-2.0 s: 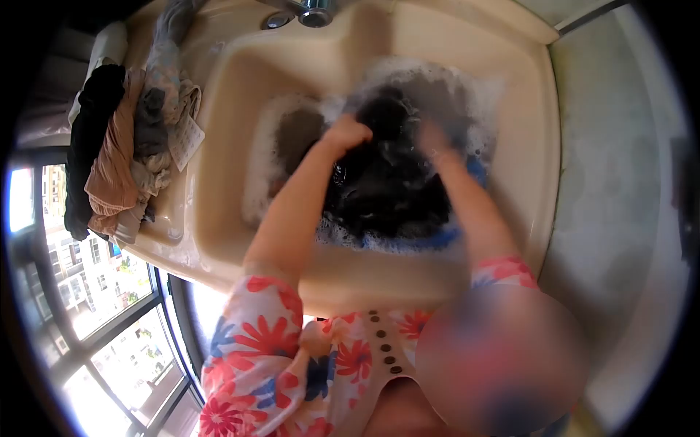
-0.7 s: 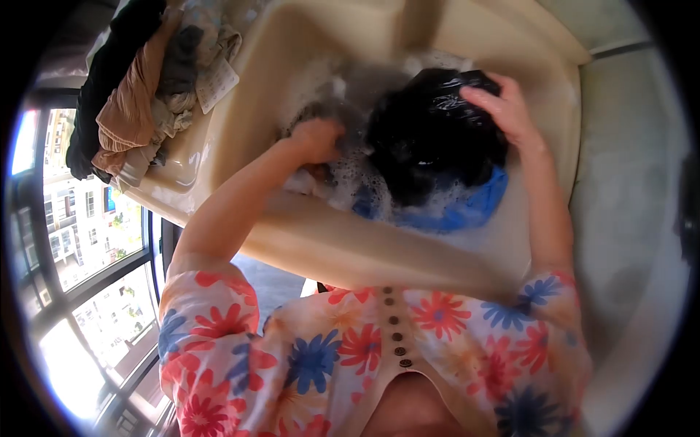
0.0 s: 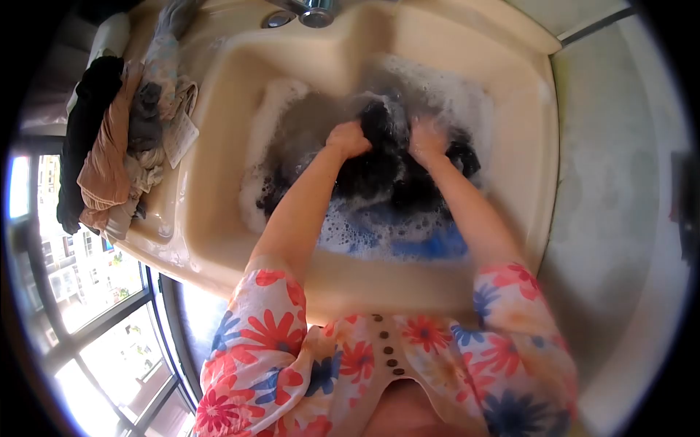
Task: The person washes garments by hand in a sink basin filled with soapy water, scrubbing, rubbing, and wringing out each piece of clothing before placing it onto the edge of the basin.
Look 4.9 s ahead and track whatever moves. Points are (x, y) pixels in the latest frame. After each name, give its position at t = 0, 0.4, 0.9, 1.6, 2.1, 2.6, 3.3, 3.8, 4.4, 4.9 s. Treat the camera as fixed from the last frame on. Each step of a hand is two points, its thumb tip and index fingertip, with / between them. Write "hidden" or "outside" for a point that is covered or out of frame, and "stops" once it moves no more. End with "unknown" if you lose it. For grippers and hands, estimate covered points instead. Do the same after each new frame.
black garment with white lining: (388, 162) (403, 151) (379, 149) (409, 143) (394, 160) (413, 153) (380, 155) (384, 154) (406, 158) (424, 160)
left hand: (368, 148)/(360, 128) (368, 112)/(382, 119) (320, 150)/(307, 125) (356, 96)/(377, 100) (344, 105)/(345, 107) (332, 119)/(346, 113) (334, 112)/(335, 106) (353, 94)/(360, 95) (364, 118)/(369, 113) (390, 119)/(404, 126)
right hand: (411, 132)/(416, 117) (351, 146)/(362, 128) (416, 112)/(424, 83) (321, 161)/(334, 149) (382, 139)/(391, 119) (314, 177)/(316, 151) (409, 118)/(407, 97) (375, 93)/(380, 84) (435, 135)/(437, 129) (362, 133)/(366, 126)

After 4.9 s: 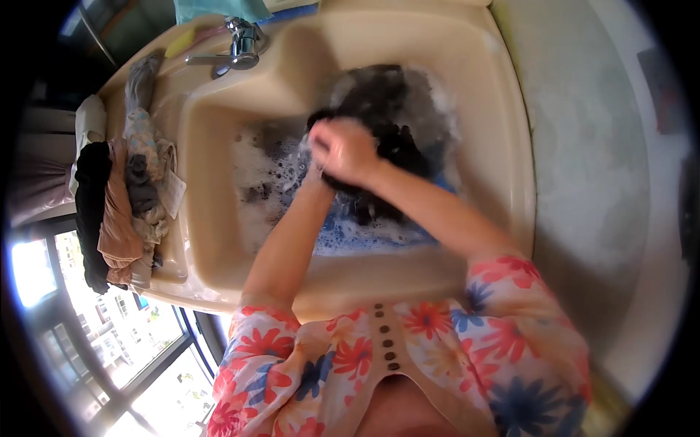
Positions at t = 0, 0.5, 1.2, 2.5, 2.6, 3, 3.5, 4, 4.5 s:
black garment with white lining: (385, 151) (367, 141) (369, 149) (365, 141) (363, 139) (370, 123) (366, 130) (358, 130) (360, 129)
left hand: (345, 123)/(360, 125) (325, 127)/(295, 110) (332, 142)/(301, 110) (277, 239)/(279, 227) (277, 243)/(280, 230) (328, 164)/(329, 155) (313, 146)/(302, 136) (286, 159)/(277, 147) (313, 161)/(311, 165)
right hand: (317, 145)/(318, 138) (399, 102)/(421, 77) (399, 132)/(408, 121) (392, 202)/(384, 168) (393, 192)/(387, 167) (418, 104)/(421, 101) (411, 137)/(413, 120) (418, 133)/(427, 128) (419, 144)/(438, 145)

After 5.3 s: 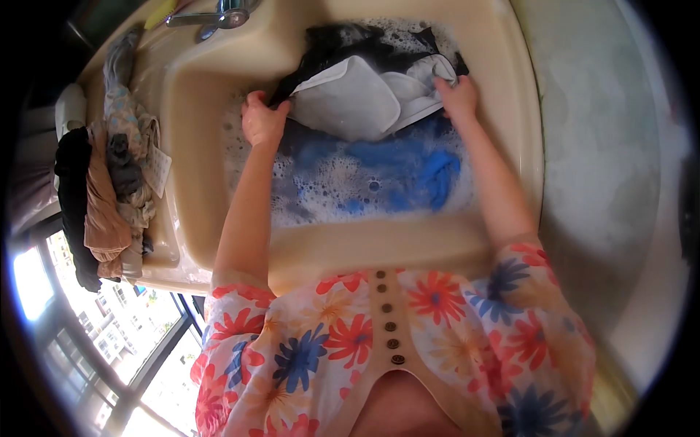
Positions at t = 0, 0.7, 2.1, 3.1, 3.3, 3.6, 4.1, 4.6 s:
black garment with white lining: (366, 83) (354, 80) (349, 83) (325, 118) (345, 129) (351, 128) (354, 110) (353, 90)
left hand: (281, 101)/(260, 96) (257, 103)/(259, 90) (255, 129)/(255, 124) (266, 99)/(292, 96) (308, 105)/(323, 101) (323, 116)/(327, 91) (310, 116)/(307, 107) (328, 121)/(329, 109)
right hand: (439, 79)/(451, 80) (433, 79)/(435, 79) (430, 98)/(421, 92) (370, 155)/(355, 154) (332, 113)/(307, 90) (333, 108)/(313, 99) (362, 105)/(351, 90) (363, 139)/(351, 106)

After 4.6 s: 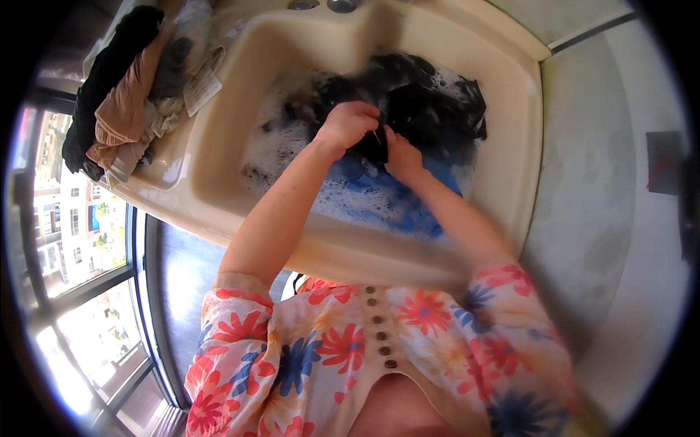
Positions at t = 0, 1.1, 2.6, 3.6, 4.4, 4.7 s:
black garment with white lining: (399, 109) (513, 29) (405, 111) (441, 67) (404, 109) (398, 104)
left hand: (376, 120)/(378, 113) (316, 125)/(323, 118) (337, 137)/(339, 110) (316, 129)/(320, 115) (315, 134)/(325, 124) (316, 129)/(319, 114)

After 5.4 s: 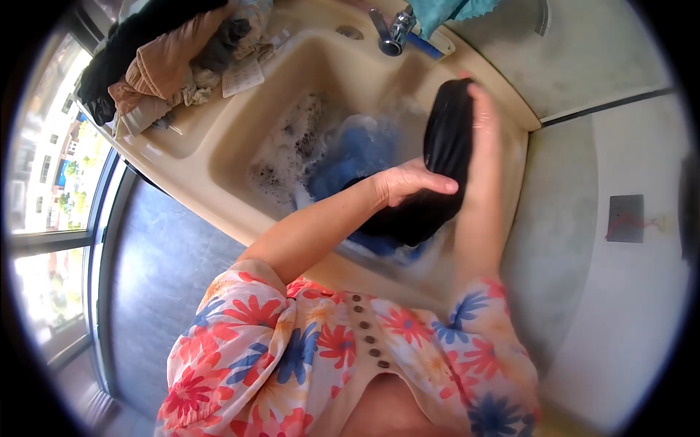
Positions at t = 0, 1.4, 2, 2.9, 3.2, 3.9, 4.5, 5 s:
black garment with white lining: (435, 169) (402, 170) (382, 198) (417, 189) (446, 178) (443, 149) (395, 167) (397, 101)
left hand: (456, 190)/(464, 168) (408, 126)/(419, 143) (420, 171)/(398, 166) (430, 125)/(436, 128) (427, 167)/(456, 165) (433, 179)/(413, 138) (377, 177)/(371, 163) (392, 126)/(434, 163)
right hand: (472, 92)/(461, 80) (465, 122)/(433, 95) (399, 119)/(400, 120) (446, 174)/(421, 153) (498, 116)/(487, 103) (459, 110)/(453, 114) (397, 156)/(402, 145) (398, 177)/(393, 145)

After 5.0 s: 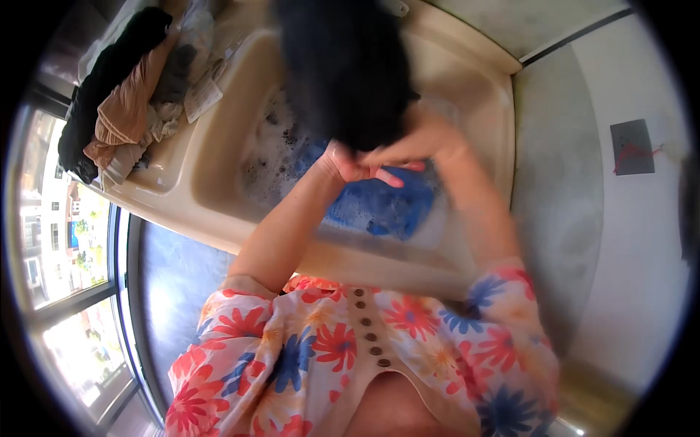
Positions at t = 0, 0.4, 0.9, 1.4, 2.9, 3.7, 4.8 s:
black garment with white lining: (348, 76) (320, 161) (344, 191) (335, 184) (326, 191) (322, 211) (393, 127)
left hand: (353, 103)/(410, 129) (360, 111)/(391, 115) (393, 173)/(404, 165) (399, 136)/(399, 131) (400, 170)/(390, 121) (373, 150)/(359, 118) (434, 202)/(444, 193)
right hand: (364, 155)/(353, 122) (472, 113)/(431, 108) (408, 98)/(399, 92) (384, 106)/(396, 95) (378, 102)/(371, 120) (288, 237)/(288, 175) (388, 105)/(393, 78)

